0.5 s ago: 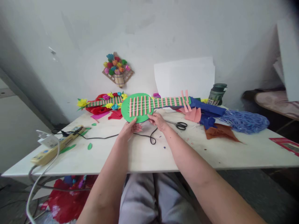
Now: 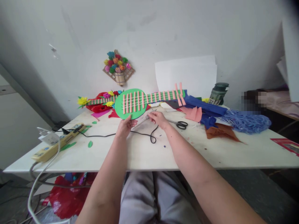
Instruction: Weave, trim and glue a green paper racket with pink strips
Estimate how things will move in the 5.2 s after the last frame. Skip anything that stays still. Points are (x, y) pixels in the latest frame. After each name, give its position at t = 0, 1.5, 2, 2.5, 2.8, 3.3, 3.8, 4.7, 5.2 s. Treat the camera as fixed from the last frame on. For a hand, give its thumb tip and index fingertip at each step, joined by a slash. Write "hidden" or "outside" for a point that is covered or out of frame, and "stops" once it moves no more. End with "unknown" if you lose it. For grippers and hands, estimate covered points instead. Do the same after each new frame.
green paper racket with pink strips: (143, 101) (131, 108) (127, 108) (127, 108) (127, 108) (127, 108) (129, 109) (136, 106) (135, 106)
black-handled scissors: (179, 124) (180, 123) (181, 124) (180, 121) (172, 121) (178, 121) (173, 117) (158, 123) (153, 122)
white hot glue gun: (149, 116) (149, 116) (149, 116) (149, 116) (149, 116) (156, 117) (152, 117) stops
left hand: (131, 116)/(134, 119) (124, 119)/(125, 119) (119, 120)/(121, 120) (119, 120)/(121, 121) (120, 120)/(122, 120) (119, 120)/(121, 121) (120, 121)/(123, 121) (125, 120)/(126, 122) (122, 116)/(131, 124)
right hand: (148, 114)/(149, 118) (172, 120)/(173, 118) (171, 122)/(171, 119) (170, 119)/(169, 117) (155, 121)/(160, 118) (164, 118)/(166, 117) (159, 112)/(162, 115) (157, 101)/(156, 108) (158, 102)/(156, 108)

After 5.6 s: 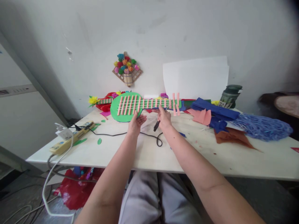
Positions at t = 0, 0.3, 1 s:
green paper racket with pink strips: (139, 106) (135, 109) (134, 110)
black-handled scissors: (157, 124) (158, 126) (170, 121)
right hand: (163, 103)/(158, 110) (156, 106)/(153, 113) (153, 115)/(153, 115)

